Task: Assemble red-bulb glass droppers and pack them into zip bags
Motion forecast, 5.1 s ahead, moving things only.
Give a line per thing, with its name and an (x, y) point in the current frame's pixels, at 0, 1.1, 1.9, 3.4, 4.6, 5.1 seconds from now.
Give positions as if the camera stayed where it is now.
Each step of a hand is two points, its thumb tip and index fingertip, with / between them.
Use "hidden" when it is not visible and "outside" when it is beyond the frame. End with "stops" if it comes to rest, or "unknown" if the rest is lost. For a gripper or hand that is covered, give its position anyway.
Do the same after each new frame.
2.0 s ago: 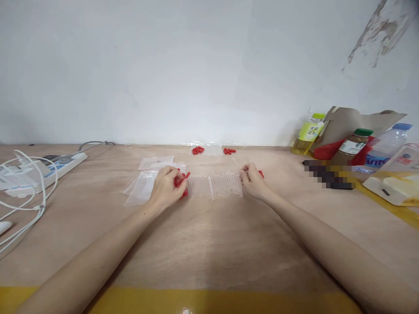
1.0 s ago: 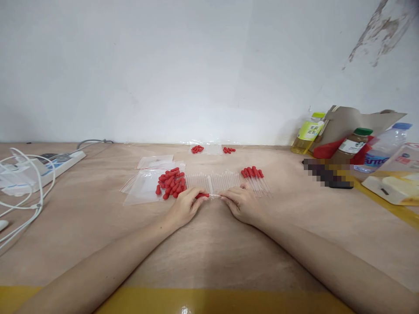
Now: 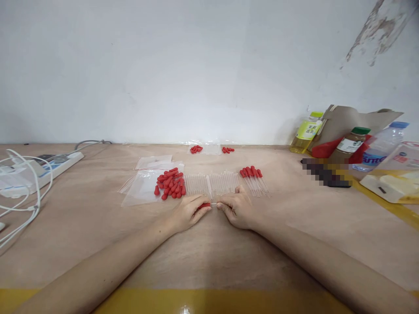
red rubber bulb: (206, 206) (239, 172) hidden (239, 172) stops
clear glass dropper tube: (215, 205) (244, 181) hidden (244, 183) stops
red rubber bulb: hidden hidden hidden (202, 187) (203, 200) (209, 207)
clear glass dropper tube: hidden hidden hidden (224, 188) (216, 199) (217, 205)
left hand: (209, 208)/(212, 207) (200, 198)/(204, 191) (169, 171)/(164, 175) (206, 193)/(207, 184) (212, 205)/(207, 202) (214, 211)/(216, 209)
right hand: (219, 203)/(219, 210) (243, 178)/(245, 184) (240, 179)/(241, 184) (229, 195)/(223, 192) (225, 202)/(218, 201) (228, 203)/(216, 203)

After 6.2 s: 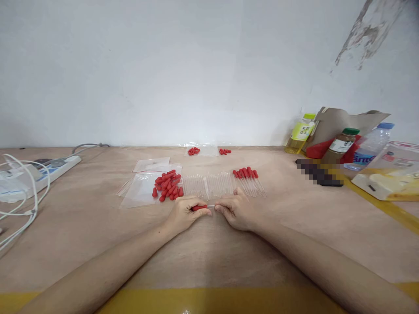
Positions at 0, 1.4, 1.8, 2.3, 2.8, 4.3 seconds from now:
red rubber bulb: (200, 208) (247, 173) hidden hidden hidden hidden
clear glass dropper tube: (211, 207) (251, 181) hidden hidden hidden hidden
clear glass dropper tube: hidden hidden hidden hidden (232, 178) (222, 192)
left hand: (211, 211)/(207, 210) (204, 201)/(203, 204) (207, 204)/(202, 208) (208, 205)/(203, 206) (205, 214)/(200, 219) (184, 183)/(184, 186)
right hand: (218, 206)/(216, 211) (244, 180)/(245, 177) (240, 180)/(243, 182) (235, 182)/(239, 186) (237, 178)/(237, 181) (231, 195)/(227, 195)

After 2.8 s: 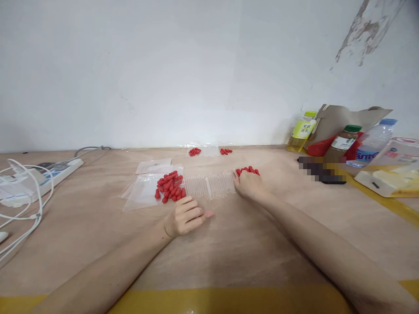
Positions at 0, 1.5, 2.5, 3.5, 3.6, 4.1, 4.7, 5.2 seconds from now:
red rubber bulb: hidden (190, 184) (206, 202) (205, 211) (206, 212) (217, 188) (246, 172) (249, 173)
clear glass dropper tube: (234, 177) (225, 192) (217, 201) (216, 211) (217, 212) (226, 196) (251, 180) (253, 181)
left hand: (208, 214)/(204, 219) (186, 184)/(186, 186) (211, 204)/(213, 204) (215, 214)/(214, 216) (215, 215)/(216, 216) (208, 206)/(211, 189) (208, 207)/(212, 198) (208, 208)/(212, 201)
right hand: (239, 177)/(240, 180) (234, 195)/(230, 194) (225, 205)/(221, 206) (220, 210)/(222, 220) (220, 210)/(222, 220) (230, 199)/(230, 205) (243, 176)/(250, 185) (242, 178)/(251, 187)

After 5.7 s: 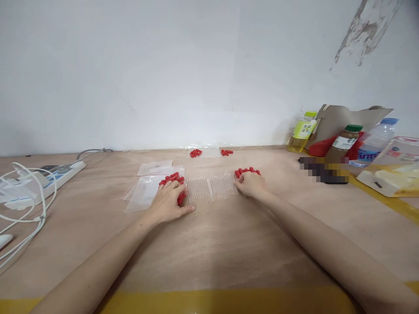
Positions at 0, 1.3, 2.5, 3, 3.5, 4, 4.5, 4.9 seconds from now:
red rubber bulb: hidden (211, 200) (208, 213) (208, 215) (223, 184) (251, 172) (252, 172) hidden
clear glass dropper tube: hidden (224, 199) (221, 211) (219, 214) (233, 193) (256, 180) (256, 180) hidden
left hand: (194, 207)/(186, 198) (209, 204)/(214, 201) (216, 215)/(216, 216) (217, 217)/(217, 218) (210, 211)/(211, 195) (208, 209)/(204, 213) (207, 206)/(203, 209) (173, 188)/(173, 188)
right hand: (237, 181)/(240, 187) (235, 202)/(229, 203) (229, 210)/(227, 214) (224, 211)/(226, 220) (238, 195)/(238, 201) (246, 178)/(252, 188) (246, 179)/(252, 186) (235, 183)/(236, 183)

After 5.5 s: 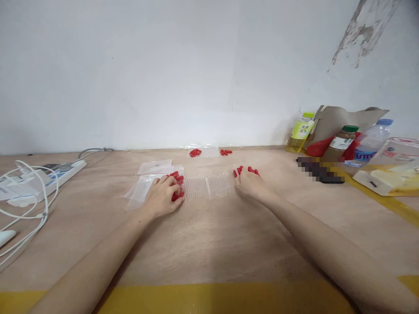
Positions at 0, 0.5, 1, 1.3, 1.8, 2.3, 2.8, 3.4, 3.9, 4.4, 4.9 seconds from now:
red rubber bulb: (175, 196) (201, 192) (211, 201) (211, 201) (210, 210) (209, 213) (210, 214) (233, 178) (233, 173) stops
clear glass dropper tube: (236, 176) (227, 190) (221, 201) (220, 201) (220, 209) (219, 212) (218, 214) (238, 188) (237, 183) hidden hidden
left hand: (184, 197)/(178, 197) (196, 194)/(196, 196) (208, 204)/(214, 202) (210, 203)/(216, 204) (212, 210)/(214, 214) (215, 215)/(216, 218) (216, 217)/(216, 221) (209, 208)/(209, 204) (209, 211)/(199, 217) (210, 211)/(206, 214) (181, 192)/(173, 197)
right hand: (238, 177)/(239, 178) (236, 195)/(231, 195) (230, 203)/(226, 206) (228, 205)/(226, 209) (227, 209)/(225, 213) (227, 210)/(226, 215) (223, 211)/(226, 221) (238, 190)/(241, 198) (232, 173)/(237, 181) (230, 179)/(232, 181) (229, 177)/(230, 180)

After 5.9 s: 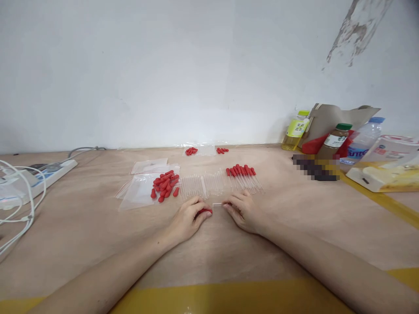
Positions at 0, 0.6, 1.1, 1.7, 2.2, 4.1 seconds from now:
red rubber bulb: (206, 210) (208, 210) (206, 214) (206, 210) (246, 165) hidden
clear glass dropper tube: (219, 204) (218, 209) (217, 213) (215, 210) (252, 173) hidden
left hand: (210, 211)/(212, 213) (210, 211)/(214, 212) (212, 215)/(214, 215) (210, 212)/(213, 212) (205, 212)/(211, 204) (178, 191)/(173, 192)
right hand: (227, 205)/(223, 206) (225, 208)/(219, 209) (225, 211)/(220, 214) (219, 211)/(219, 217) (249, 173)/(252, 178) unknown

